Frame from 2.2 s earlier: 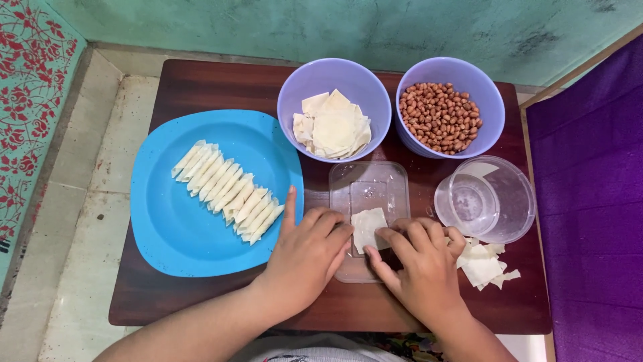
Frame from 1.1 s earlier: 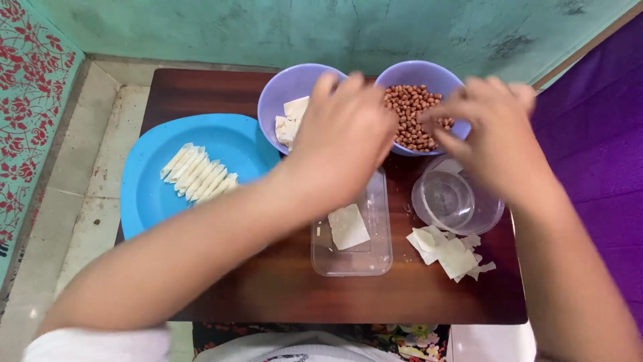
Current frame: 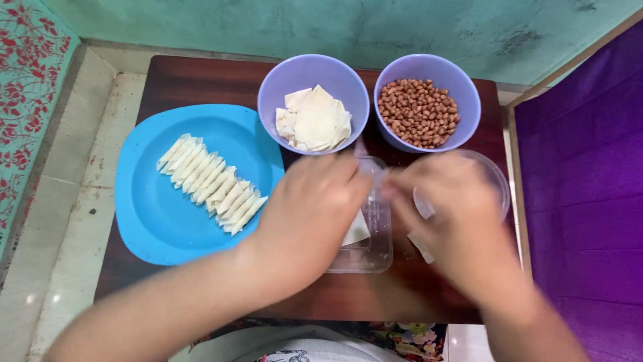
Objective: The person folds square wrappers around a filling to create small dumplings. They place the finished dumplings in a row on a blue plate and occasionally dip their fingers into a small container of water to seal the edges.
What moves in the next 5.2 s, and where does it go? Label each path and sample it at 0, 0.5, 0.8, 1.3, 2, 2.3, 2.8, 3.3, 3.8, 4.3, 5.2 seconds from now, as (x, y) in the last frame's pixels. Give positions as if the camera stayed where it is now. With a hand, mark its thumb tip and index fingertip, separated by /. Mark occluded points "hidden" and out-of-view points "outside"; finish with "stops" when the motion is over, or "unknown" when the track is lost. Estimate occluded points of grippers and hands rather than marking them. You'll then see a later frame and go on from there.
square white dumpling wrapper: (358, 230) (358, 230) (358, 230) (358, 230) (358, 230) (343, 218) (343, 213) (344, 213) (342, 214) (342, 217) (346, 218)
left hand: (345, 206)/(357, 192) (347, 236)/(342, 208) (332, 227)/(346, 203) (337, 224)/(344, 207) (339, 227)/(345, 217) (338, 226)/(344, 217) (345, 232)/(344, 224) (347, 236)/(343, 226) (346, 227)/(340, 222) (345, 231)/(341, 222) (350, 225)/(338, 223)
right hand: (389, 200)/(391, 182) (359, 223)/(358, 217) (357, 228)/(358, 219) (354, 234)/(356, 226) (354, 235)/(355, 225) (361, 245)/(361, 235) (360, 238)/(365, 237) (360, 230)/(367, 231) (358, 234)/(360, 223) (361, 237)/(365, 227) (362, 231)/(359, 227)

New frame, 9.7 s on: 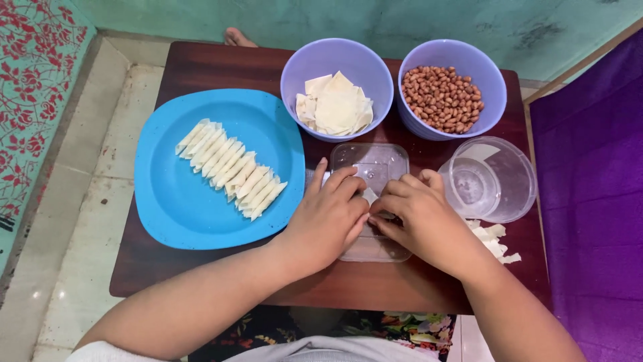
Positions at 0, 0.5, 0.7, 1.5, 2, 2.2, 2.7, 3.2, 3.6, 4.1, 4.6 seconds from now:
square white dumpling wrapper: (370, 199) (369, 198) (368, 197) (369, 198) (369, 201) (368, 203) (377, 208) (378, 209) (377, 208) (369, 204) (370, 205)
right hand: (378, 226)/(379, 216) (376, 225)/(379, 215) (376, 223)/(376, 212) (377, 220)/(376, 212) (377, 219)/(375, 208) (378, 216)/(377, 210) (479, 174)/(455, 175) (467, 181)/(470, 203) (478, 172)/(462, 158) (393, 220)/(373, 208) (387, 214)/(367, 202)

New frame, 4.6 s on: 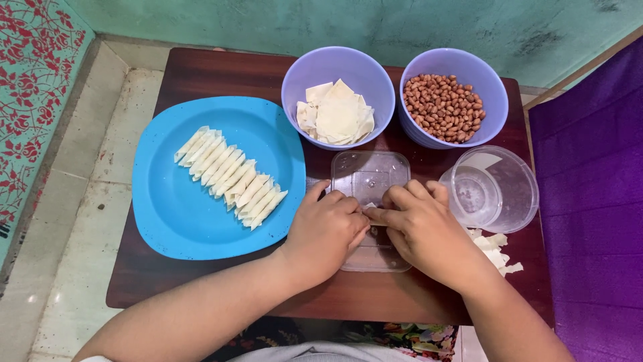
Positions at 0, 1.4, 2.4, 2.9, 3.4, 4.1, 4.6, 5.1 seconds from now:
square white dumpling wrapper: (371, 215) (373, 217) (374, 216) (373, 216) (373, 215) (371, 212) (372, 202) (373, 198)
left hand: (364, 222)/(362, 221) (368, 223)/(364, 224) (369, 222)/(365, 221) (368, 219)/(365, 215) (371, 217)/(366, 213) (371, 213)/(366, 207) (375, 209)/(367, 203) (376, 203)/(379, 192)
right hand: (388, 224)/(368, 212) (393, 217)/(379, 215) (385, 234)/(388, 221) (384, 226)/(384, 220) (383, 224)/(382, 217) (381, 221)/(379, 211) (383, 209)/(379, 200) (384, 204)/(379, 197)

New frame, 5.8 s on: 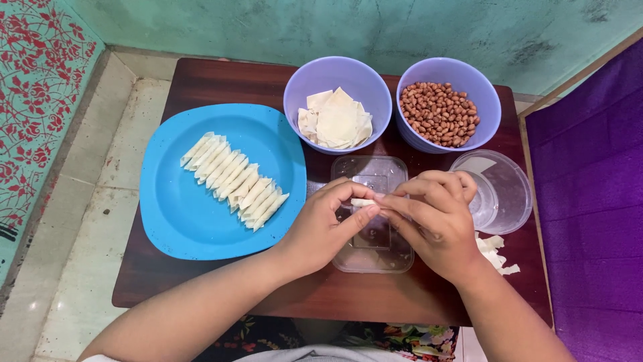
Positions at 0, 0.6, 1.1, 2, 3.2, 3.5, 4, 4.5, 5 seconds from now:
square white dumpling wrapper: (366, 202) (366, 202) (368, 206) (369, 209) stops

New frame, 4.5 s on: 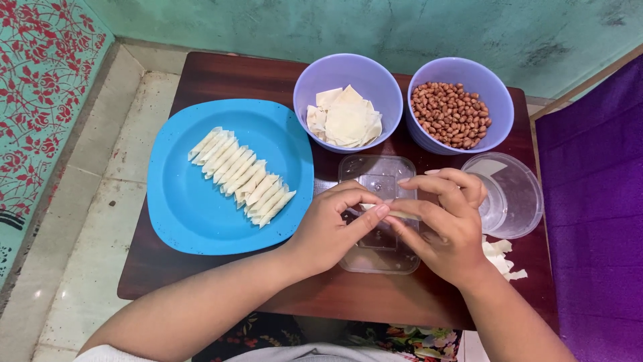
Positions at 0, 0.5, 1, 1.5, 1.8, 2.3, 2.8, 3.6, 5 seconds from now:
square white dumpling wrapper: (387, 210) (383, 209) (387, 210) (388, 211) (388, 211) (388, 211) (387, 209) (405, 207) (197, 149)
left hand: (383, 211)/(385, 211) (386, 213)/(387, 207) (385, 211)/(385, 212) (384, 210)/(384, 214) (385, 211)/(383, 216) (385, 210)/(381, 214) (384, 210)/(383, 213) (393, 215)/(398, 202) (196, 155)/(194, 147)
right hand: (386, 210)/(388, 205) (387, 209)/(390, 203) (384, 212)/(387, 199) (386, 212)/(388, 205) (387, 212)/(388, 205) (385, 212)/(387, 205) (386, 210)/(386, 198) (398, 213)/(396, 201) (206, 145)/(204, 144)

